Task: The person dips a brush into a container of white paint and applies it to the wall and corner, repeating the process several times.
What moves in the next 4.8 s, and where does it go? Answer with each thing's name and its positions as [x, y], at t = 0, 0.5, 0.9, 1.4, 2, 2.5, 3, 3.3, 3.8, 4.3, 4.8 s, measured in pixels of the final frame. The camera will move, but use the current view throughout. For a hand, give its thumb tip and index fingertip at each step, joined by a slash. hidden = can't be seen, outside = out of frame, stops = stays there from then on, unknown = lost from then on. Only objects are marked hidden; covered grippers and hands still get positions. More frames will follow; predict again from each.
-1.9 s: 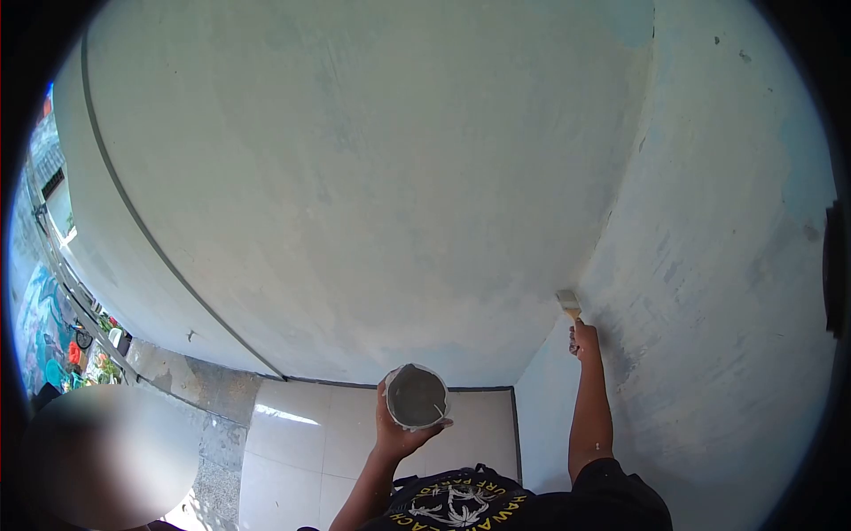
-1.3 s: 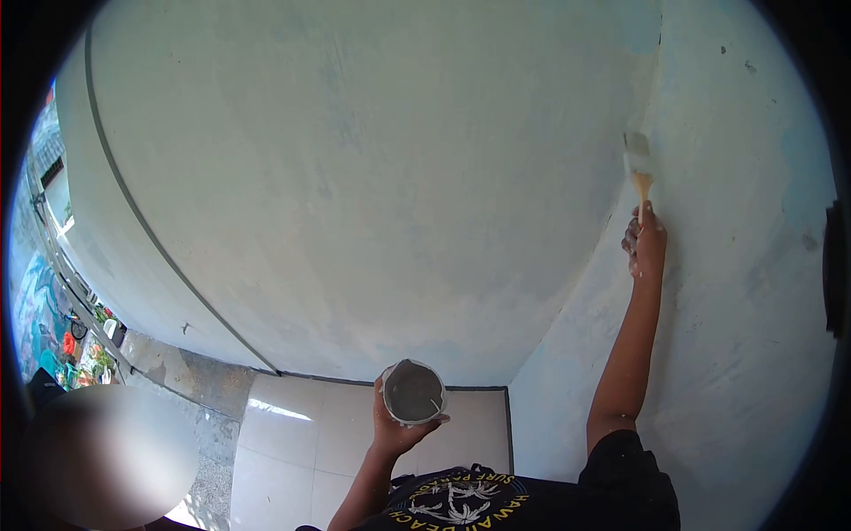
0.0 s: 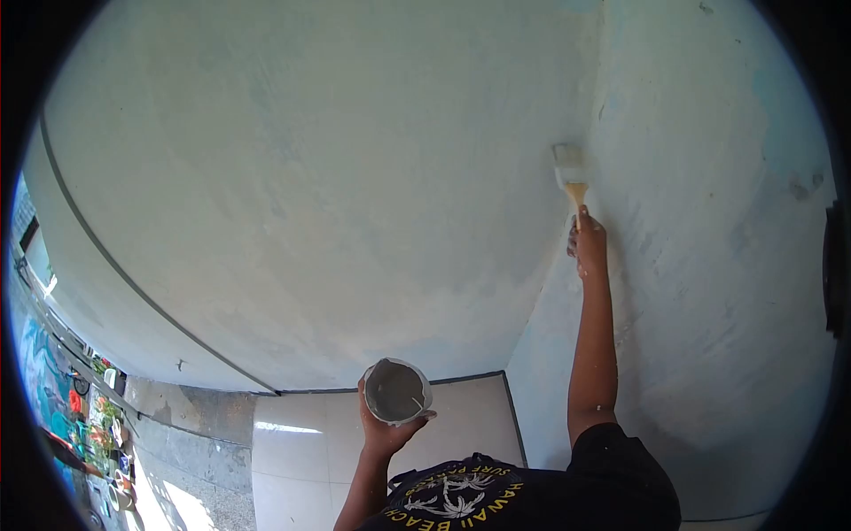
paintbrush with wooden handle: [576, 190] [537, 315] [563, 223] [549, 296] [547, 322] [566, 282] [629, 211] [589, 231] [596, 215] [513, 287] [510, 249]
left hand: [431, 416]/[388, 375] [431, 415]/[388, 375] [430, 414]/[394, 368] [429, 417]/[399, 364] [428, 416]/[400, 364] [428, 416]/[399, 364] [429, 416]/[401, 366] [429, 417]/[403, 366] [430, 417]/[400, 367] [429, 416]/[393, 370] [429, 415]/[396, 375]
right hand: [583, 209]/[575, 228] [539, 319]/[536, 332] [572, 240]/[561, 259] [554, 302]/[550, 317] [551, 321]/[547, 338] [570, 293]/[562, 311] [640, 222]/[632, 245] [593, 243]/[584, 264] [598, 237]/[589, 255] [512, 299]/[505, 316] [516, 251]/[515, 265]

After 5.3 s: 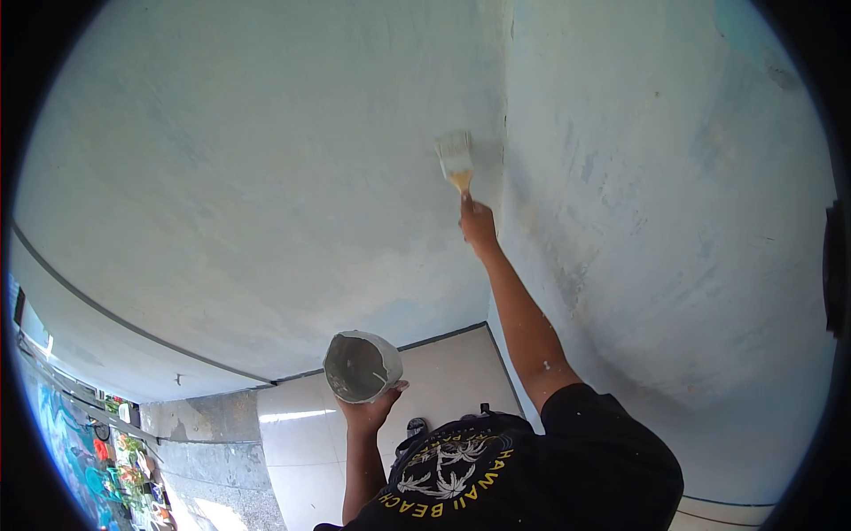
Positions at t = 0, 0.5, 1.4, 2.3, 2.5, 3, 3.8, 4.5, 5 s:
paintbrush with wooden handle: [460, 177] [473, 243] [466, 239] [454, 185] [458, 243] [448, 191] [451, 238] [481, 160] [466, 175]
right hand: [463, 195]/[461, 217] [475, 246]/[474, 260] [471, 250]/[468, 268] [460, 202]/[456, 227] [462, 255]/[462, 277] [458, 195]/[458, 212] [454, 252]/[453, 271] [492, 168]/[483, 187] [472, 193]/[467, 211]

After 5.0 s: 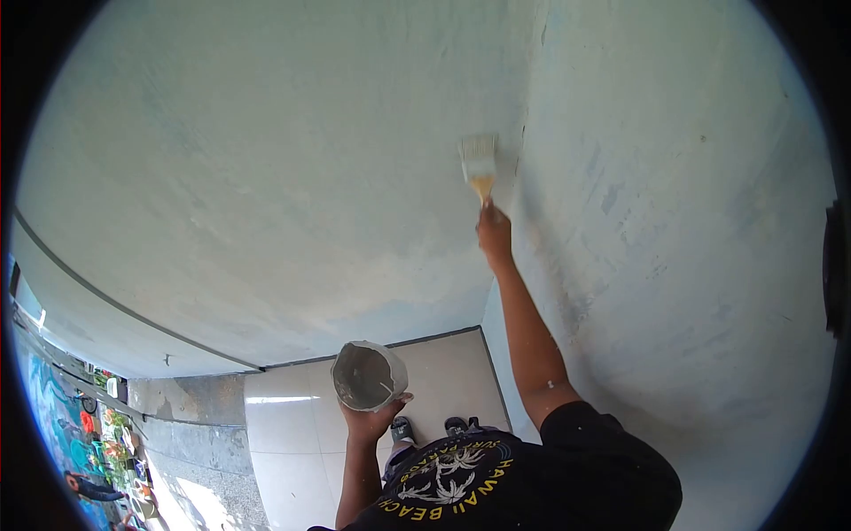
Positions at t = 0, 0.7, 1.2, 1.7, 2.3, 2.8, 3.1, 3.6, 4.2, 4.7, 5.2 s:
paintbrush with wooden handle: [481, 181] [488, 224] [433, 124] [468, 283] [470, 75] [470, 312] [469, 291] [393, 384] [230, 441] [174, 454] [165, 445]
paint-coated plastic container: [368, 376] [368, 376] [368, 375] [365, 380] [364, 379] [363, 377] [361, 377] [332, 377] [275, 398] [249, 409] [246, 409]
left hand: [409, 393]/[363, 357] [407, 395]/[364, 360] [406, 397]/[364, 360] [405, 396]/[359, 364] [405, 394]/[360, 366] [405, 392]/[341, 358] [396, 391]/[328, 355] [356, 393]/[297, 351] [294, 418]/[245, 365] [262, 431]/[229, 378] [261, 433]/[227, 381]
right hand: [486, 200]/[479, 218] [494, 223]/[491, 242] [440, 146]/[434, 167] [466, 279]/[464, 295] [479, 100]/[473, 126] [475, 321]/[472, 329] [495, 308]/[489, 305] [453, 396]/[436, 373] [283, 471]/[251, 457] [192, 469]/[180, 463] [174, 450]/[167, 440]

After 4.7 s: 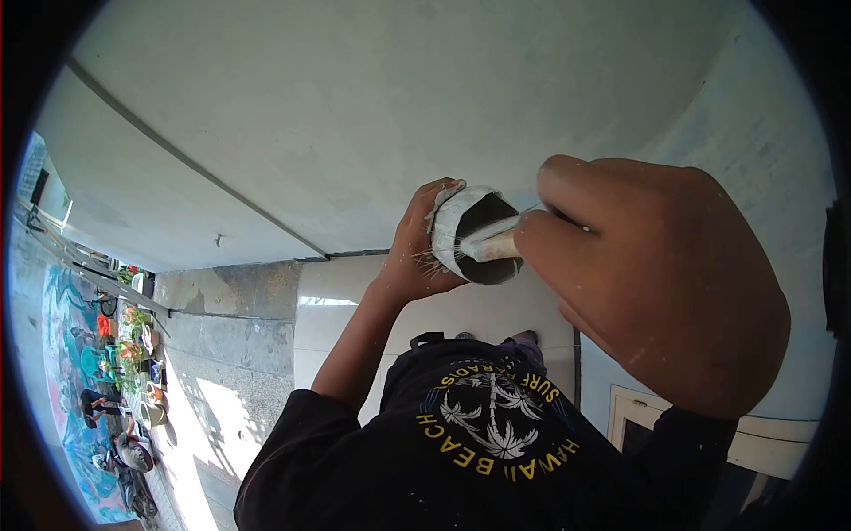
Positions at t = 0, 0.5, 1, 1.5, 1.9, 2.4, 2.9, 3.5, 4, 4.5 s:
paintbrush with wooden handle: [492, 246] [445, 234] [487, 176] [558, 162] [650, 184] [638, 241] [674, 163] [626, 214] [728, 95] [691, 128]
paint-coated plastic container: [475, 235] [463, 238] [472, 213] [497, 205] [512, 205] [508, 221] [553, 203] [567, 195] [583, 188] [585, 191]
left hand: [481, 272]/[456, 188] [472, 277]/[443, 194] [486, 267]/[465, 182] [512, 256]/[486, 177] [534, 257]/[502, 172] [531, 265]/[501, 206] [587, 241]/[528, 186] [606, 233]/[554, 184] [623, 228]/[566, 174] [623, 228]/[567, 176]
right hand: [567, 267]/[561, 249] [510, 230]/[490, 210] [579, 190]/[571, 166] [655, 201]/[657, 173] [711, 231]/[720, 208] [638, 261]/[631, 258] [676, 172]/[670, 184] [625, 219]/[621, 230] [737, 115]/[727, 121] [694, 142]/[682, 146]

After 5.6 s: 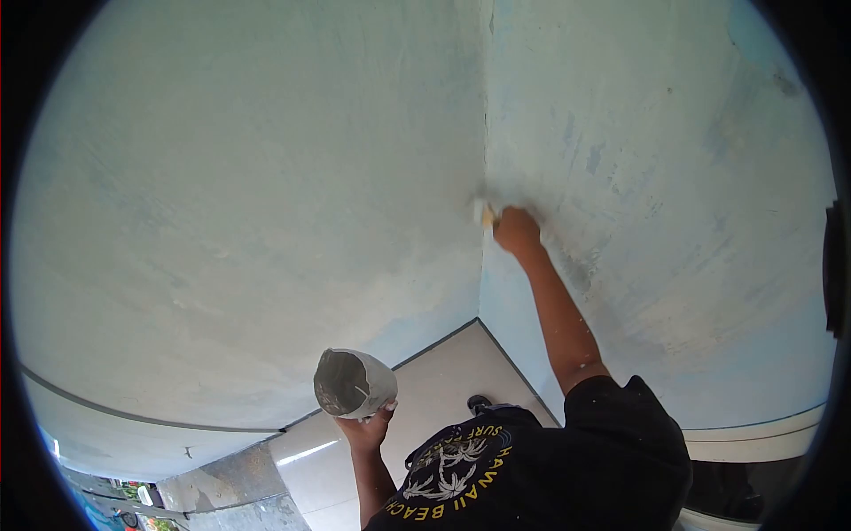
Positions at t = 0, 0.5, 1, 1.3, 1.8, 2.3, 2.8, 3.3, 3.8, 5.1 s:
paintbrush with wooden handle: [487, 215] [502, 155] [480, 180] [505, 112] [494, 236] [491, 183] [481, 280] [483, 212] [484, 297] [461, 249]
paint-coated plastic container: [354, 384] [355, 382] [356, 376] [357, 373] [356, 371] [357, 373] [358, 376] [366, 374] [373, 408] [390, 413]
left hand: [393, 402]/[344, 372] [391, 402]/[346, 370] [392, 400]/[346, 362] [394, 393]/[349, 360] [394, 392]/[344, 358] [394, 391]/[345, 360] [395, 400]/[353, 366] [400, 394]/[360, 367] [412, 419]/[370, 397] [430, 408]/[384, 390]
right hand: [495, 222]/[504, 223] [508, 177]/[515, 162] [494, 185]/[500, 182] [516, 140]/[522, 121] [503, 240]/[507, 240] [497, 207]/[505, 187] [480, 282]/[481, 300] [489, 223]/[485, 246] [486, 297]/[484, 315] [467, 256]/[472, 275]

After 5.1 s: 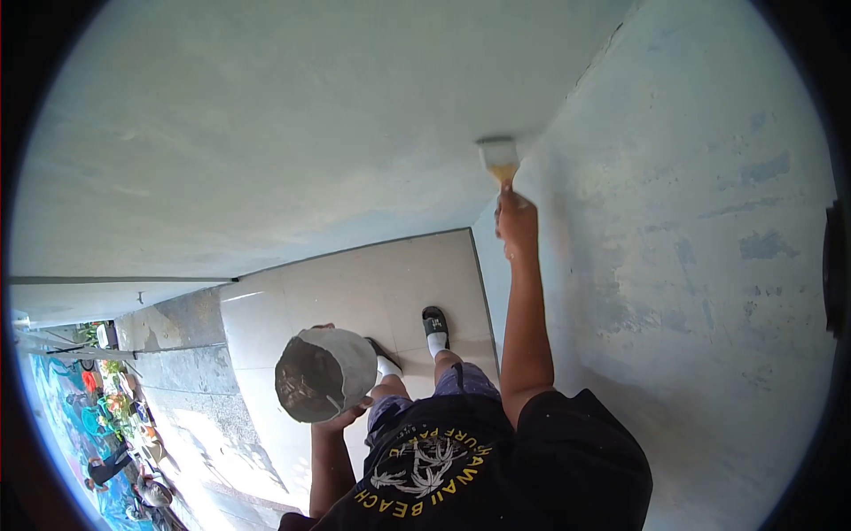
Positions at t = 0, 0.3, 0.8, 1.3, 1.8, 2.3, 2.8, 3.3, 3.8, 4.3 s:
paintbrush with wooden handle: [503, 170] [518, 117] [468, 229] [545, 99] [459, 193] [461, 183] [440, 87] [407, 319] [295, 473] outside
paint-coated plastic container: [324, 374] [335, 368] [323, 393] [326, 376] [318, 384] [328, 378] [283, 423] [245, 451] [223, 477] [213, 496]
left hand: [376, 391]/[328, 333] [381, 398]/[328, 330] [363, 414]/[325, 380] [362, 398]/[333, 362] [350, 404]/[327, 369] [361, 402]/[333, 373] [320, 450]/[280, 399] [281, 473]/[241, 432] [254, 496]/[196, 459] [237, 503]/[184, 483]
right hand: [506, 183]/[502, 211] [519, 134]/[508, 165] [470, 220]/[464, 237] [552, 123]/[532, 162] [456, 200]/[452, 215] [471, 191]/[467, 213] [441, 108]/[426, 142] [411, 324]/[406, 336] [328, 510]/[327, 485] outside

